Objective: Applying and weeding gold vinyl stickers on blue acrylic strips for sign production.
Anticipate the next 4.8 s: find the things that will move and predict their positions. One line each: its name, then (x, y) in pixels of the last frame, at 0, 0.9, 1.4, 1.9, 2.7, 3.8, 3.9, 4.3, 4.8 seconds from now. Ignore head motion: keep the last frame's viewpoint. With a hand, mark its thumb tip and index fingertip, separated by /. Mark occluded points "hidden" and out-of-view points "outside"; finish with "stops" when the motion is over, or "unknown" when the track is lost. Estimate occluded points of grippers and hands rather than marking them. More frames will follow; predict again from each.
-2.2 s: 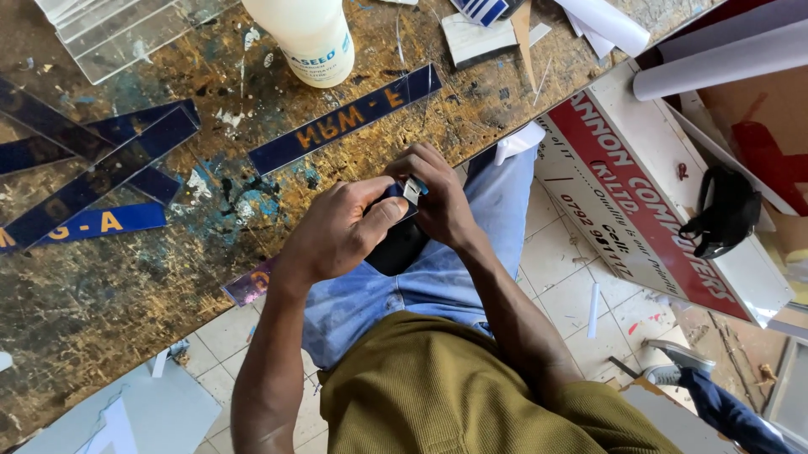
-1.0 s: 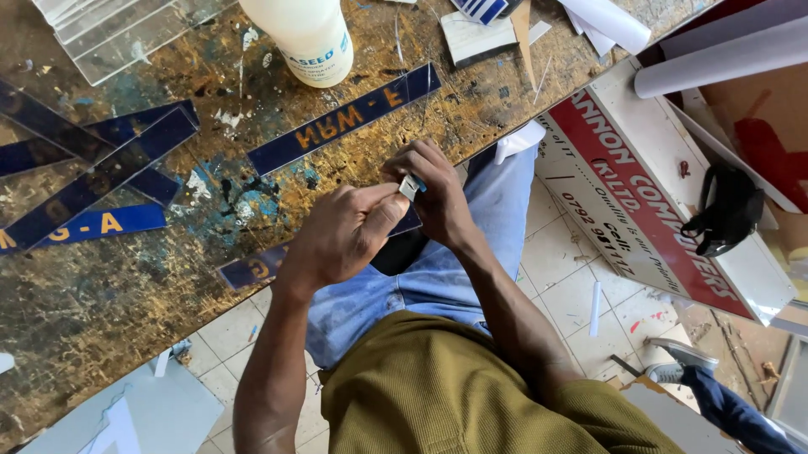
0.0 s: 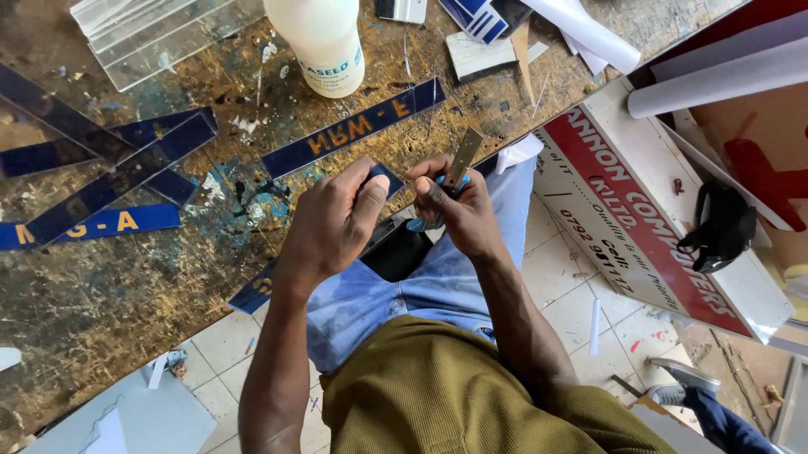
blue acrylic strip with gold letters NRW - G: (316, 240) (304, 220) (304, 213) (305, 209) (308, 206) (307, 192) (305, 191) (307, 184) (307, 180)
utility knife with blue handle: (447, 187) (434, 198) (417, 194) (414, 193) (419, 192) (428, 188) stops
left hand: (375, 178)/(385, 196) (399, 185)/(399, 156) (391, 189)/(402, 153) (383, 188)/(402, 152) (386, 179)/(412, 143) (394, 161)/(416, 127) (390, 157)/(411, 126) (394, 150)/(417, 120) (387, 150)/(412, 119)
right hand: (417, 182)/(411, 175) (458, 156)/(417, 189) (425, 152)/(401, 191) (423, 152)/(396, 192) (426, 150)/(400, 189) (433, 140)/(408, 186) (433, 139)/(409, 182) stops

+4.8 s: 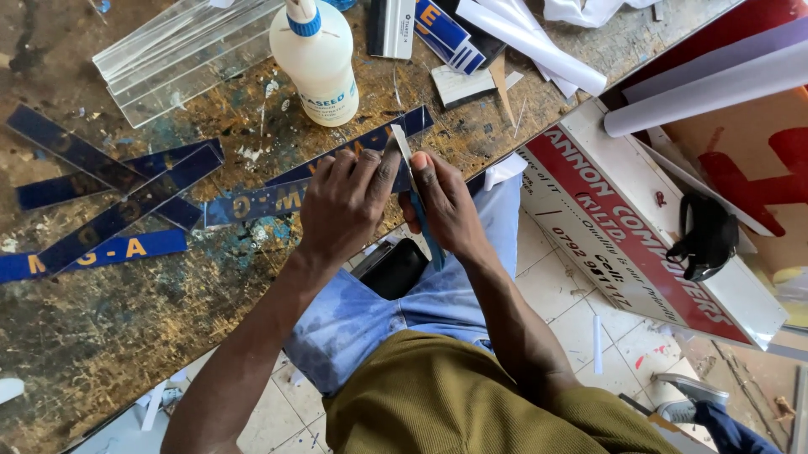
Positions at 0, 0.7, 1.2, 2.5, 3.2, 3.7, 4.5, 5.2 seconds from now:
blue acrylic strip with gold letters NRW - G: (309, 197) (310, 195) (301, 193) (293, 199) (338, 196) (321, 232) (300, 268) (331, 232)
utility knife with blue handle: (418, 197) (419, 197) (411, 209) (403, 195) (431, 215) (432, 175) (425, 178) (403, 208)
left hand: (382, 167)/(403, 139) (382, 166)/(400, 139) (371, 161)/(388, 128) (371, 170)/(378, 147) (366, 169)/(364, 159) (368, 195)/(376, 198) (354, 194)/(371, 218) (318, 151)/(323, 130)
right hand: (418, 156)/(401, 190) (418, 157)/(402, 193) (414, 170)/(396, 205) (402, 156)/(387, 193) (397, 191)/(407, 192) (401, 133)/(399, 160) (381, 178)/(386, 157) (361, 200)/(361, 199)

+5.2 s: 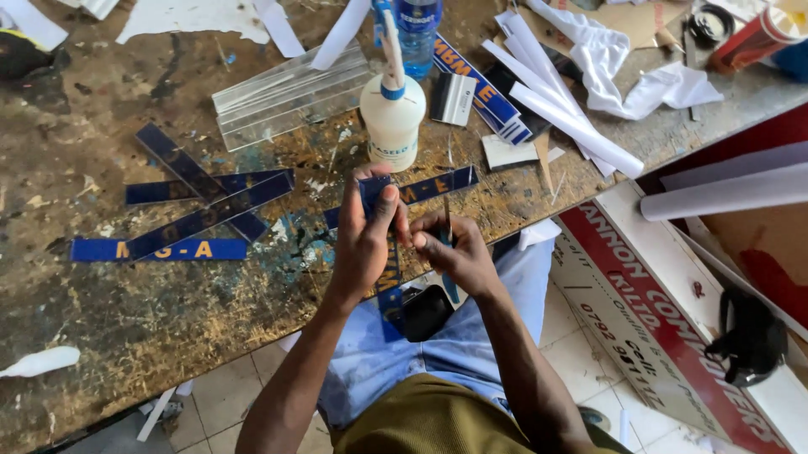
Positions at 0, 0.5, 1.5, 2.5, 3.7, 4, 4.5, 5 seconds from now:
blue acrylic strip with gold letters NRW - G: (384, 259) (388, 256) (432, 194) (250, 224) (279, 153) (284, 164) (323, 161) (340, 169)
utility knife with blue handle: (447, 250) (424, 252) (450, 242) (420, 253) (414, 256) (434, 228) (413, 217) (385, 222)
left hand: (387, 189)/(393, 173) (363, 183)/(351, 171) (416, 260)/(417, 251) (365, 229)/(362, 241) (300, 203)/(332, 215) (318, 210)/(335, 212) (339, 208)/(352, 235) (341, 203)/(358, 235)
right hand: (411, 237)/(410, 236) (388, 277)/(395, 262) (414, 225)/(427, 225) (382, 246)/(385, 242) (403, 222)/(393, 215) (411, 207)/(423, 198) (412, 212)/(400, 217) (382, 196)/(376, 230)

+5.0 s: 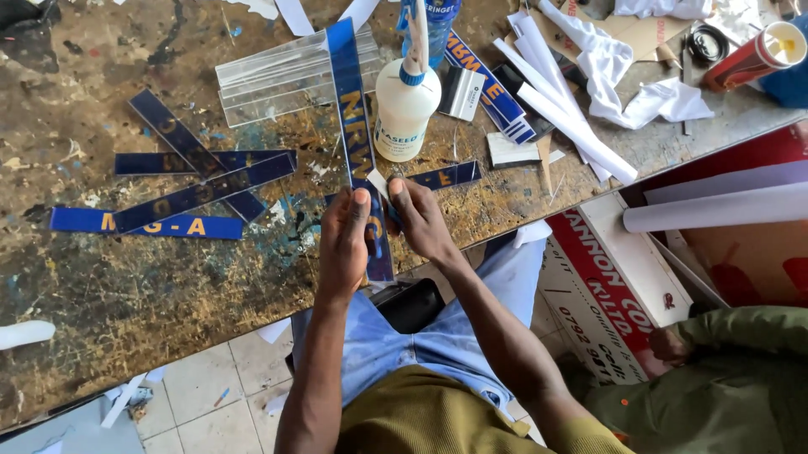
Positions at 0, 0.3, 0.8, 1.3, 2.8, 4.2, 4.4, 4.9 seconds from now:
blue acrylic strip with gold letters NRW - G: (359, 149) (359, 144) (356, 149) (357, 147) (351, 144) (319, 138) (320, 144) (321, 149)
utility knife with blue handle: (394, 208) (391, 211) (391, 215) (392, 215) (397, 245) (443, 248) (454, 209) (441, 229)
left hand: (357, 183)/(371, 218) (356, 186)/(372, 218) (356, 186)/(368, 220) (361, 187)/(372, 216) (348, 174)/(364, 202) (326, 169)/(342, 193) (326, 165)/(342, 186) (332, 175)/(340, 201)
right hand: (394, 182)/(383, 216) (398, 181)/(384, 220) (398, 182)/(386, 217) (400, 184)/(388, 219) (398, 215)/(388, 252) (421, 262)/(422, 247) (430, 213)/(437, 187) (441, 198)/(427, 240)

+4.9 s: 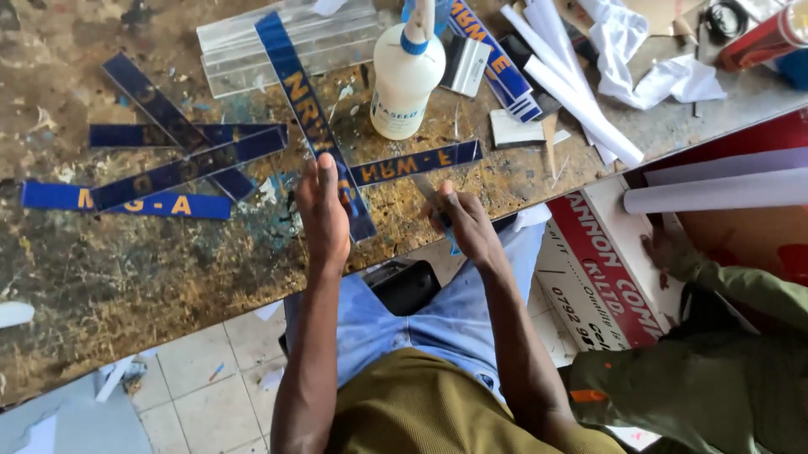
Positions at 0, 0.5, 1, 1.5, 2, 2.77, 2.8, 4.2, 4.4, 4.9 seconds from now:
blue acrylic strip with gold letters NRW - G: (314, 126) (322, 136) (303, 135) (269, 138) (280, 180) (262, 227) (259, 230) (245, 247) (258, 232) (272, 236)
utility knife with blue handle: (441, 214) (454, 203) (459, 224) (437, 231) (432, 243) (441, 235) (441, 237) (416, 228) (429, 219) (445, 221)
left hand: (326, 155)/(335, 182) (326, 169)/(339, 194) (347, 164)/(349, 181) (367, 186)/(360, 173) (371, 235)/(379, 188) (380, 215)/(393, 237) (380, 216)/(393, 241) (382, 192)/(387, 227) (396, 205)/(399, 226) (382, 204)/(392, 231)
right hand: (442, 182)/(425, 225) (415, 210)/(435, 198) (422, 221)/(423, 193) (440, 189)/(409, 200) (409, 230)/(392, 216) (403, 229)/(402, 218) (404, 230)/(404, 221) (412, 213)/(397, 201) (404, 213)/(405, 214) (432, 201)/(429, 193)

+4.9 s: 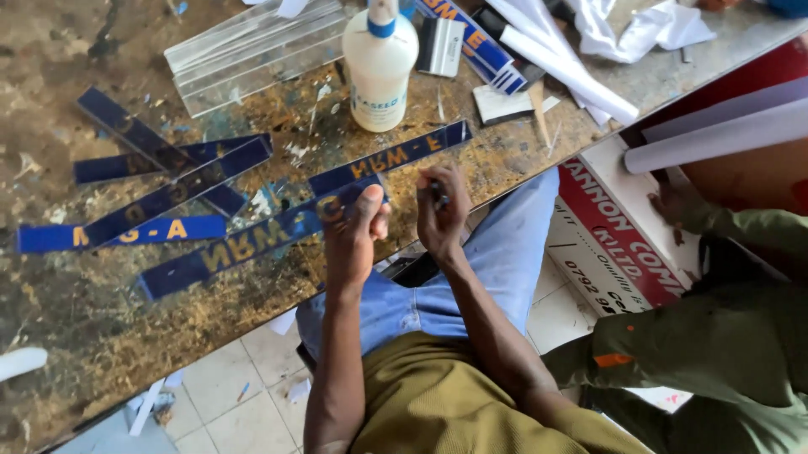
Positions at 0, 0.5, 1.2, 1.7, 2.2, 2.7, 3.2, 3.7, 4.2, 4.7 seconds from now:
blue acrylic strip with gold letters NRW - G: (265, 236) (273, 223) (272, 205) (273, 220) (297, 224) (306, 224) (303, 222) stops
utility knife with blue handle: (439, 197) (420, 218) (421, 194) (427, 197) (424, 220) (430, 222) (423, 220) (424, 217) stops
left hand: (371, 188)/(386, 214) (385, 189)/(397, 205) (382, 212)/(390, 218) (384, 196)/(393, 210) (404, 221)/(411, 232) (410, 226)/(411, 242) (404, 229)/(401, 247) (409, 229)/(405, 249) (411, 230)/(409, 254) (415, 233)/(413, 255)
right hand: (423, 178)/(419, 171) (397, 198)/(392, 201) (392, 196)/(392, 195) (405, 184)/(407, 171) (407, 197)/(401, 194) (408, 199)/(400, 187) (389, 196)/(390, 188) (389, 202)/(386, 190) (390, 196)/(388, 189) (397, 182)/(392, 180)

